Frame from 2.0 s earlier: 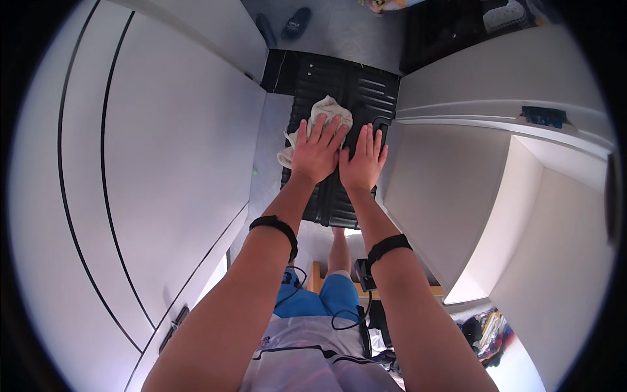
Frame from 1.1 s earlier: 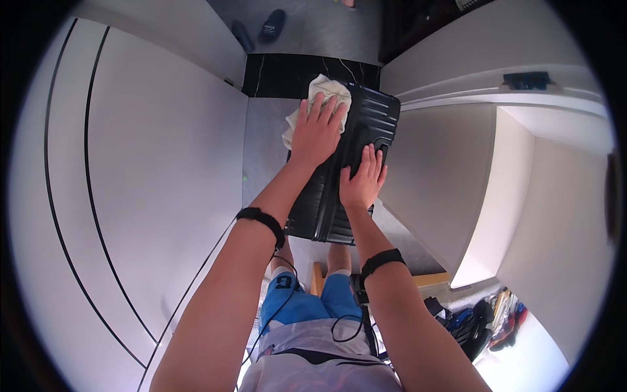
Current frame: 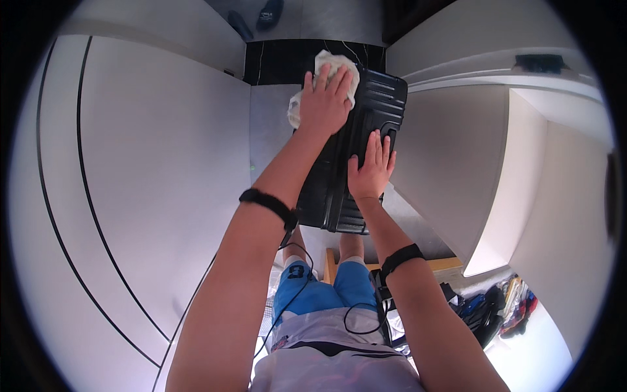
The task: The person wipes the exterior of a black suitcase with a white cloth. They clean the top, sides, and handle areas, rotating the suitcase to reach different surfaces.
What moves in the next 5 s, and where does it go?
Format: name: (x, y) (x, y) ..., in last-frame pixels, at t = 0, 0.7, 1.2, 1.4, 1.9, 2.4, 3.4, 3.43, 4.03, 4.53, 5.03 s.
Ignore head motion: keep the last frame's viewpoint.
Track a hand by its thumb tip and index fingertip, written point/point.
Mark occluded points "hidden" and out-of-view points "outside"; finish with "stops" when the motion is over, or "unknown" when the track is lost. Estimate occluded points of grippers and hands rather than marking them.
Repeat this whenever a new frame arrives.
black ribbed suitcase: (349, 149) (346, 147) (346, 141) (347, 144) (345, 142) (344, 144) (345, 142) (343, 143) (339, 143) stops
white cloth: (328, 78) (330, 80) (317, 156) (304, 142) (305, 114) (305, 125) (319, 110) (319, 97) (320, 93) (314, 199) (323, 230)
left hand: (347, 101)/(349, 73) (329, 112)/(343, 87) (321, 193)/(327, 167) (323, 175)/(317, 146) (323, 141)/(312, 112) (308, 105)/(288, 91) (331, 134)/(330, 107) (332, 126)/(330, 100) (331, 129)/(331, 100) (316, 229)/(323, 210) (306, 229)/(307, 215)
right hand: (355, 158)/(373, 132) (354, 150)/(373, 127) (355, 152)/(372, 128) (354, 152)/(373, 128) (356, 154)/(373, 128) (355, 152)/(372, 127) (352, 152)/(369, 128) (352, 153)/(369, 128) (351, 146)/(368, 124) (354, 140)/(370, 119) (361, 145)/(368, 125)

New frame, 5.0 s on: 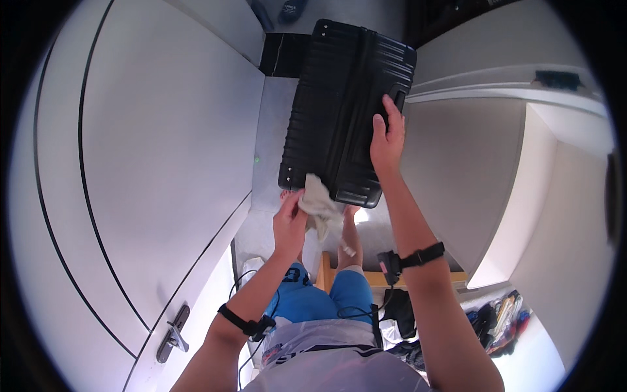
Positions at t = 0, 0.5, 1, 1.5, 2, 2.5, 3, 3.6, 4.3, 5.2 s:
black ribbed suitcase: (346, 113) (352, 113) (356, 121) (361, 118) (354, 119) (356, 122) (352, 114) (344, 112) (346, 115) (350, 115)
white cloth: (320, 209) (338, 175) (380, 176) (390, 129) (398, 54) (383, 163) (390, 102) (355, 44) (357, 108) (358, 144)
left hand: (302, 205)/(304, 190) (319, 140)/(328, 118) (327, 154)/(333, 130) (332, 162)/(335, 138) (335, 161)/(332, 136) (338, 161)/(336, 136) (334, 156)/(331, 132) (332, 151)/(325, 128) (329, 156)/(325, 131) (332, 162)/(327, 142)
right hand: (372, 118)/(381, 99) (334, 201)/(336, 175) (383, 188)/(390, 169) (394, 128)/(408, 112) (402, 54)/(412, 43) (382, 183)/(383, 164) (403, 100)/(395, 80) (368, 42)/(358, 31) (328, 123)/(327, 121) (345, 157)/(350, 133)

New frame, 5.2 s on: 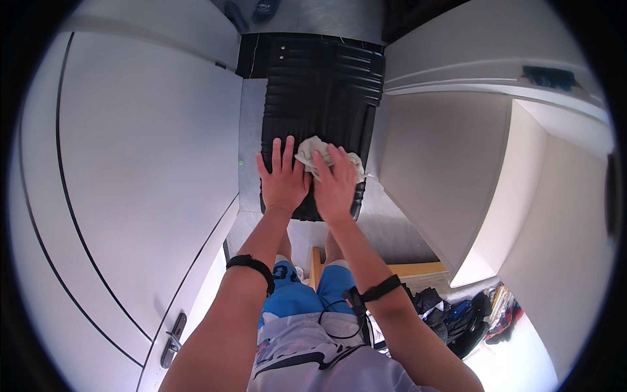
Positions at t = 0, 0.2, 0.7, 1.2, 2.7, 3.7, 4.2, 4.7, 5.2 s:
black ribbed suitcase: (318, 125) (326, 128) (304, 120) (311, 124) (287, 120) (314, 140) (321, 135) (317, 129) (310, 133)
white cloth: (325, 157) (334, 127) (311, 98) (353, 163) (353, 142) (420, 163) (441, 133) (343, 119) (342, 122)
left hand: (305, 172)/(299, 153) (312, 172)/(307, 151) (301, 161)/(291, 139) (303, 168)/(295, 144) unknown
right hand: (314, 170)/(316, 148) (333, 138)/(333, 117) (310, 110)/(304, 91) (374, 166)/(374, 147) (336, 134)/(348, 116) (393, 220)/(397, 192) (443, 207)/(426, 135) (402, 95)/(364, 97) (364, 92)/(348, 98)

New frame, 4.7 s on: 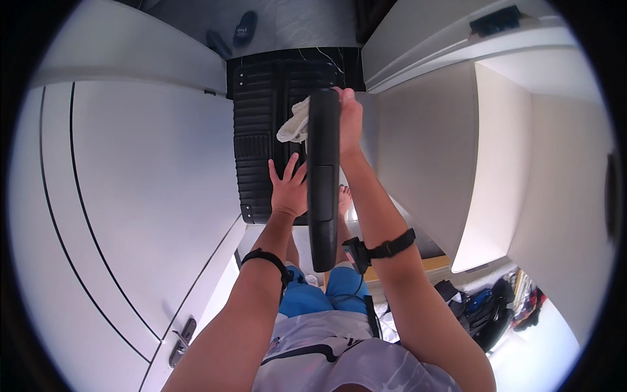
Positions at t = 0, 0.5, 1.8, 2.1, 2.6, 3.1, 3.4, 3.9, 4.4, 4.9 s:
white cloth: (297, 122) (308, 127) (319, 165) (313, 158) (319, 176) (303, 166) (308, 141) (296, 142) (303, 137) (296, 133)
left hand: (317, 191)/(318, 170) (310, 188)/(311, 165) (308, 185)/(307, 165) (313, 189)/(305, 164) (277, 175)/(292, 154) (307, 187)/(304, 162) (309, 186)/(309, 164) (310, 189)/(309, 166) stops
right hand: (347, 88)/(314, 99) (322, 94)/(310, 103) (321, 175)/(316, 168) (316, 158)/(311, 160) (295, 196)/(290, 210) (313, 155)/(310, 160) (340, 122)/(327, 126) (304, 152)/(303, 142) (317, 131)/(324, 116) (301, 152)/(300, 138)

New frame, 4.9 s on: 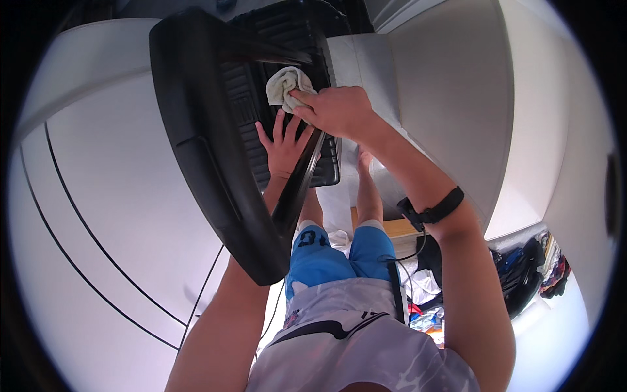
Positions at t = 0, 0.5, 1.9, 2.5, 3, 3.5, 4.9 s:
white cloth: (290, 89) (282, 74) (335, 94) (330, 88) (332, 54) (330, 85) (339, 103)
right hand: (298, 110)/(297, 93) (288, 77)/(293, 72) (318, 89)/(334, 77) (317, 104)/(336, 83) (312, 73)/(328, 53) (318, 107)/(333, 82) (327, 112)/(330, 100)

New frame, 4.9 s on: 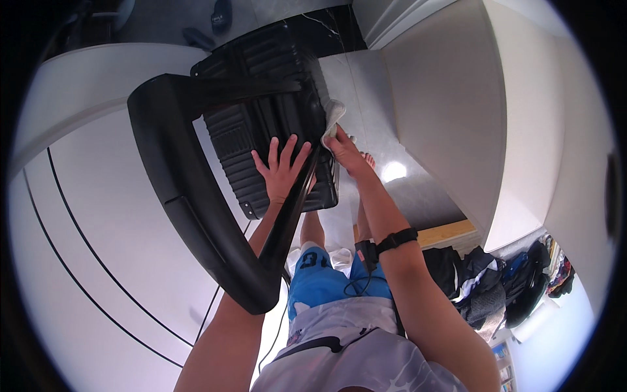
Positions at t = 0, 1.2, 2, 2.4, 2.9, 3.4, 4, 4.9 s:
black ribbed suitcase: (267, 122) (265, 122) (257, 121) (275, 118) (280, 119) (264, 142) (259, 143) (229, 114)
white cloth: (333, 125) (316, 80) (284, 144) (342, 116) (360, 159) (351, 145) (307, 86) (294, 85)
left hand: (312, 166)/(307, 144) (309, 166)/(304, 143) (316, 157)/(300, 133) (305, 153)/(282, 130) (310, 144)/(291, 121) (283, 127)/(282, 100) (276, 85)/(295, 76) (257, 124)/(247, 97)
right hand: (322, 136)/(325, 122) (304, 89)/(311, 83) (279, 139)/(280, 120) (321, 118)/(334, 124) (353, 150)/(358, 148) (356, 121)/(350, 122) (279, 106)/(286, 86) (285, 102)/(285, 86)

